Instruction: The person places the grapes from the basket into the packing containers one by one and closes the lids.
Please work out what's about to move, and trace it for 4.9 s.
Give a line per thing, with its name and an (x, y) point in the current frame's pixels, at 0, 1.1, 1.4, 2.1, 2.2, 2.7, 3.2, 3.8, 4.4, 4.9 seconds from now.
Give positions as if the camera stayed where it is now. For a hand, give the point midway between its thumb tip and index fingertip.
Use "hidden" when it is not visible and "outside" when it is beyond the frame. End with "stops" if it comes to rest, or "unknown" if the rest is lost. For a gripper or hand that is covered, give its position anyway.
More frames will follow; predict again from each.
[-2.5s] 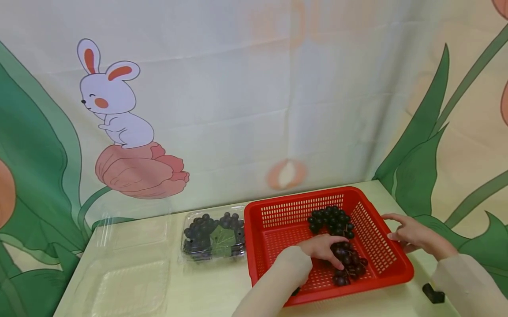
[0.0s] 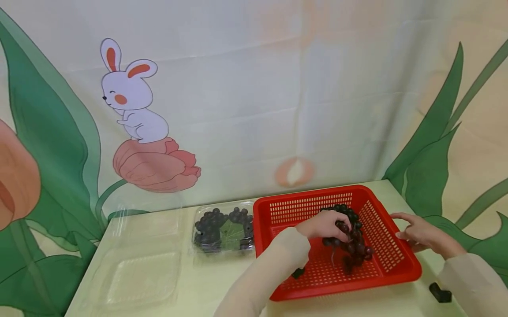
bunch of red grapes: (350, 243) (337, 225) (332, 226) (295, 224) (289, 224) (265, 225) (235, 228) (199, 231) (170, 237) (152, 242)
left hand: (333, 228) (320, 211) (313, 211) (280, 209) (274, 209) (253, 211) (228, 212) (191, 214) (166, 219) (150, 224)

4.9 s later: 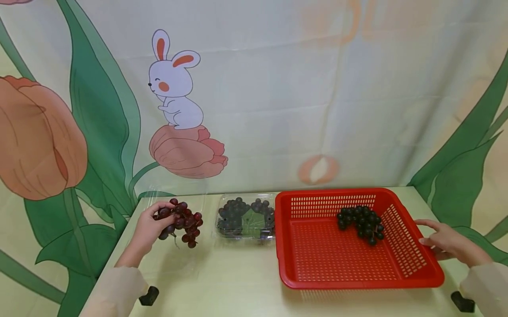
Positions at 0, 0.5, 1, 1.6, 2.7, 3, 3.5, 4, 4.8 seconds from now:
bunch of red grapes: (182, 221) (180, 230) (183, 234) (181, 235) (175, 240) (175, 242) stops
left hand: (180, 205) (177, 212) (180, 216) (177, 217) (168, 227) (169, 231) (167, 231) (165, 224) (164, 210)

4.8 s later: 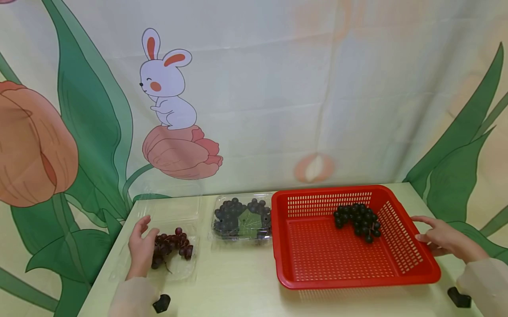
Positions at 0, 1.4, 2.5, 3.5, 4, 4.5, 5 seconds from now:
left hand: (158, 213) (218, 195) (261, 189) (287, 180) (304, 183) (316, 191) (323, 200)

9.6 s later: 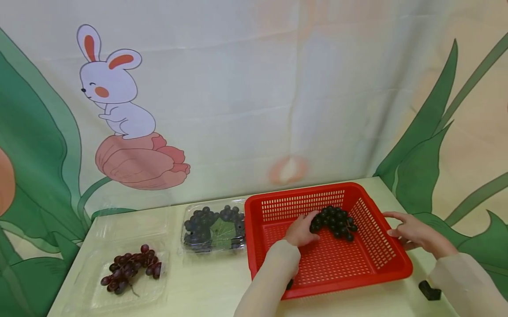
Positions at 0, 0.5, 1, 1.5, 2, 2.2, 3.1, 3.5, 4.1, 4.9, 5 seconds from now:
bunch of black grapes: (334, 221) (333, 221) (331, 222) (331, 223) (334, 222) (334, 223) (332, 225) (329, 226) (328, 227) (323, 224) (324, 223)

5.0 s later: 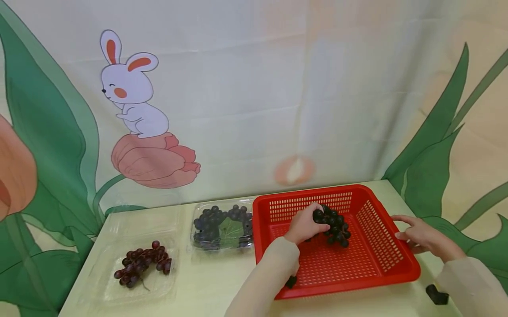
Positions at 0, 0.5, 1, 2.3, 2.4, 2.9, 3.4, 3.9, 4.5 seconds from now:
bunch of black grapes: (332, 225) (331, 219) (328, 218) (314, 226) (311, 227) (290, 229) (265, 229) (242, 229) (213, 231)
left hand: (314, 213) (313, 208) (310, 207) (297, 213) (294, 214) (273, 214) (249, 215) (229, 217) (201, 218)

